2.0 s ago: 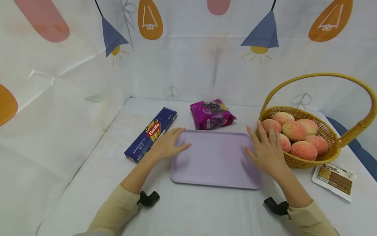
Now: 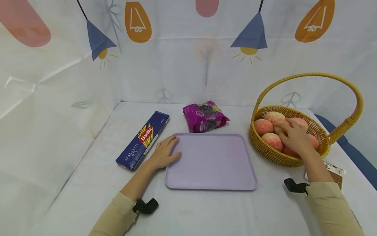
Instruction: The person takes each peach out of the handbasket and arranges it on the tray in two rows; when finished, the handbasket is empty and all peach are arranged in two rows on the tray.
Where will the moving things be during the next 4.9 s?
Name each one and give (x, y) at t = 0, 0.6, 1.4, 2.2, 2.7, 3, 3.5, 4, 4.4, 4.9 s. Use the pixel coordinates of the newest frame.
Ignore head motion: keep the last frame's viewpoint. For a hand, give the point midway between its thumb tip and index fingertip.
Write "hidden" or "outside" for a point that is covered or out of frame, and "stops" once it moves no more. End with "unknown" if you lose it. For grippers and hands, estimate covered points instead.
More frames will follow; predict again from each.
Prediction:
pink-yellow peach: (283, 128) (283, 128) (284, 129) (283, 125) (282, 122) (275, 122) (262, 121) (242, 122) (225, 123) (210, 126)
right hand: (279, 127) (281, 131) (282, 130) (281, 123) (279, 123) (272, 125) (258, 124) (240, 122) (223, 124) (207, 130)

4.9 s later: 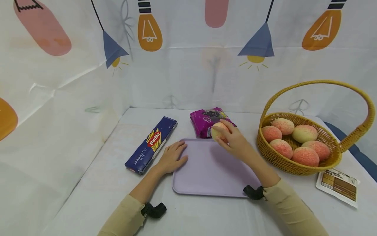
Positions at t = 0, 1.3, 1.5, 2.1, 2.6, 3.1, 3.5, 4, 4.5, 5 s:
pink-yellow peach: (220, 131) (202, 141) (201, 141) (197, 143) (196, 146) stops
right hand: (216, 134) (199, 149) (197, 148) (195, 148) (194, 150) (196, 146) (208, 141) (229, 138) (250, 132) (261, 131)

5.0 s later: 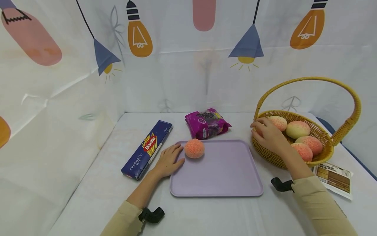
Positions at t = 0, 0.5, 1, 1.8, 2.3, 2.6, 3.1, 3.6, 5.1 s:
pink-yellow peach: (264, 131) (264, 131) (261, 131) (260, 130) (261, 129) (261, 129) (266, 124) (268, 123) (231, 129)
right hand: (255, 130) (261, 128) (261, 133) (260, 128) (259, 129) (260, 128) (264, 124) (265, 123) (228, 132)

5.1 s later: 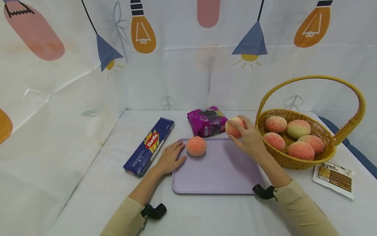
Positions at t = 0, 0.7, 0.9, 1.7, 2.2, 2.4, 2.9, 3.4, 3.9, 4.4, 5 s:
pink-yellow peach: (234, 127) (222, 137) (219, 141) (215, 145) stops
right hand: (231, 130) (218, 141) (216, 145) (210, 148) (212, 149) (211, 148) (212, 144) (223, 139) (238, 138) (258, 138) (269, 136)

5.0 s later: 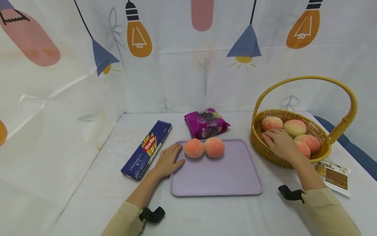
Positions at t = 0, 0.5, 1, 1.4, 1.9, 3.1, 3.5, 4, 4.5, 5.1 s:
pink-yellow peach: hidden (270, 138) (270, 138) (269, 136) (270, 133) (264, 129) (258, 128) (250, 131) (242, 135) (237, 140)
right hand: (265, 136) (267, 138) (266, 139) (266, 136) (268, 132) (260, 130) (253, 131) (246, 133) (238, 138) (232, 143)

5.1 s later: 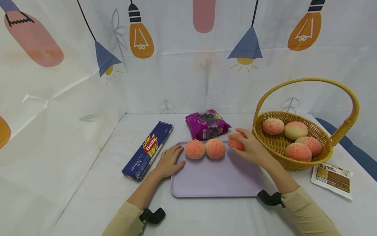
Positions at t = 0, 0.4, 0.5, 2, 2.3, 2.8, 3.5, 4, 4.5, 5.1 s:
pink-yellow peach: (237, 142) (236, 146) (236, 146) (235, 150) stops
pink-yellow peach: (298, 152) (298, 152) (298, 152) (298, 152) (298, 152) (298, 152) (298, 152) (298, 152) (282, 142) (283, 141)
right hand: (233, 145) (232, 149) (232, 150) (233, 148) (235, 144) (244, 139) (260, 133) (273, 136) (280, 137) (280, 143)

